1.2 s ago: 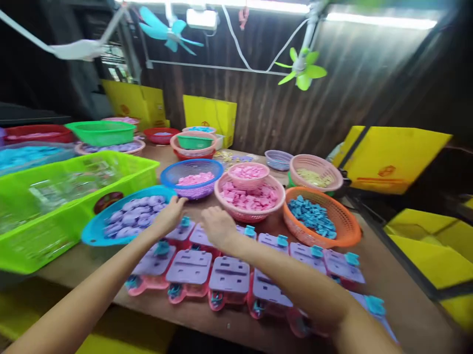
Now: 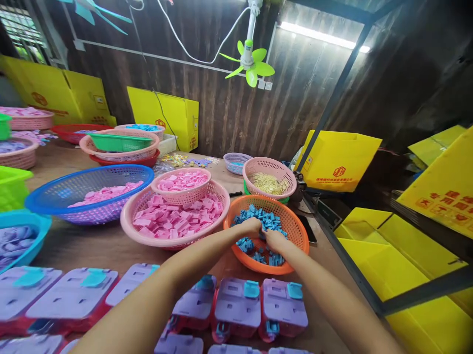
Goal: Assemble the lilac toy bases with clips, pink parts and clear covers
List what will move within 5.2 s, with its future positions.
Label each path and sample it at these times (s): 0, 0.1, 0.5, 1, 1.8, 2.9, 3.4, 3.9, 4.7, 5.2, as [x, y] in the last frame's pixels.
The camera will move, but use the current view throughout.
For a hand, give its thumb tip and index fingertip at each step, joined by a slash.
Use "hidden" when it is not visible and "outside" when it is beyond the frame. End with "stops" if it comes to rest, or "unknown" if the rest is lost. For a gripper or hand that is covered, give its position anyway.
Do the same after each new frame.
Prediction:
blue plastic clip: hidden hidden [148, 255] outside outside outside outside hidden hidden hidden
blue plastic clip: hidden hidden hidden [110, 346] outside outside [113, 348] hidden hidden hidden

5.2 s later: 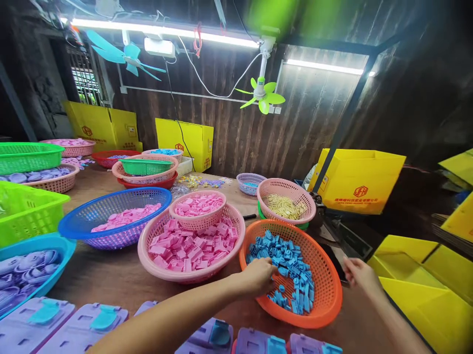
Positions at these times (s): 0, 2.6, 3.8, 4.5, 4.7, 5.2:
left hand: [276, 288]/[278, 280] [266, 247]/[267, 249] [264, 242]/[265, 240] [270, 236]/[268, 239] stops
right hand: [343, 258]/[344, 266] [260, 234]/[262, 237] [259, 229]/[261, 229] [266, 271]/[261, 268] [265, 270]/[259, 270] [255, 207]/[257, 205]

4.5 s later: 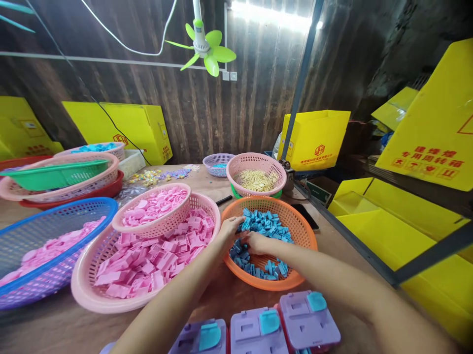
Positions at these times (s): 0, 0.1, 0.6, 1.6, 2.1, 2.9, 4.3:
blue plastic clip: hidden hidden hidden hidden hidden [231, 311] outside
right hand: [250, 250]/[244, 249] [248, 250]/[243, 251] [224, 192]/[226, 189] [264, 241]/[256, 235] [264, 232]/[263, 225] [275, 288]/[269, 264] outside

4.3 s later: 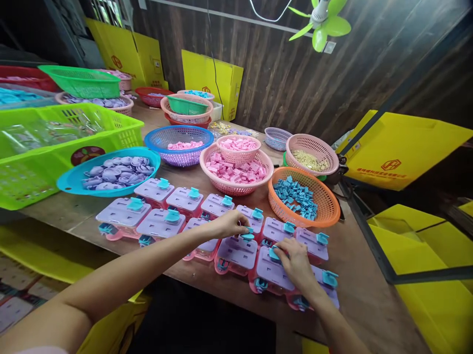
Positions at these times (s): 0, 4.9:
blue plastic clip: [248, 235] [248, 246]
left hand: [252, 232]/[249, 234] [234, 163]/[232, 161]
right hand: [277, 248]/[275, 252] [260, 170]/[258, 176]

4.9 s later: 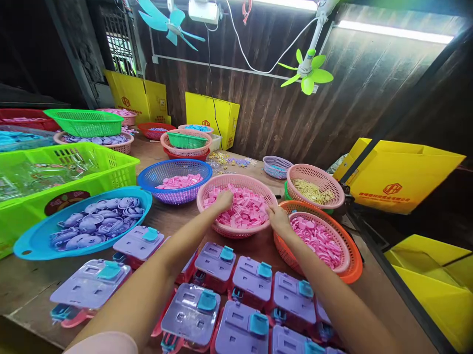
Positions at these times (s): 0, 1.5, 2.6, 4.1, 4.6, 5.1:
left hand: [237, 200]/[234, 197] [216, 248]/[216, 253] [220, 228]/[224, 227] [240, 200]/[239, 206] [241, 204]/[231, 208] [173, 233]/[170, 234]
right hand: [266, 211]/[265, 218] [251, 259]/[250, 265] [253, 239]/[251, 240] [244, 218]/[241, 210] [238, 216]/[243, 217] [286, 254]/[282, 256]

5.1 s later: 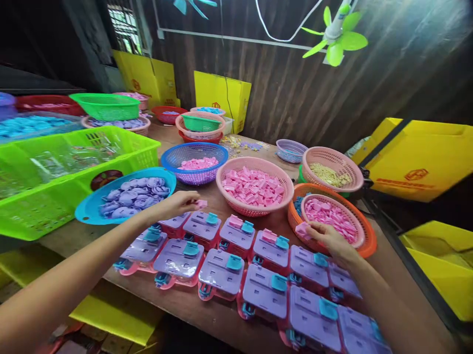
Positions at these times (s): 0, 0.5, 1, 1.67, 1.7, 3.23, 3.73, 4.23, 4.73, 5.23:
pink plastic part: [201, 204] [199, 213] [198, 216] [202, 214] [202, 214] hidden [200, 218] hidden hidden hidden
pink plastic part: [302, 231] [306, 252] [305, 253] [304, 251] [304, 251] [266, 241] stops
pink plastic part: hidden hidden hidden hidden hidden hidden hidden [160, 192] [156, 204] [163, 207]
pink plastic part: hidden hidden hidden hidden hidden hidden hidden hidden [262, 199] [274, 222]
left hand: [201, 206]/[197, 208] [202, 211]/[198, 216] [201, 213]/[195, 218] [207, 214]/[201, 218] [207, 214]/[201, 218] unknown
right hand: [305, 228]/[299, 230] [307, 248]/[306, 254] [306, 248]/[303, 251] [306, 247]/[304, 252] [306, 247]/[303, 253] [267, 193]/[265, 190] [265, 193]/[263, 193] unknown

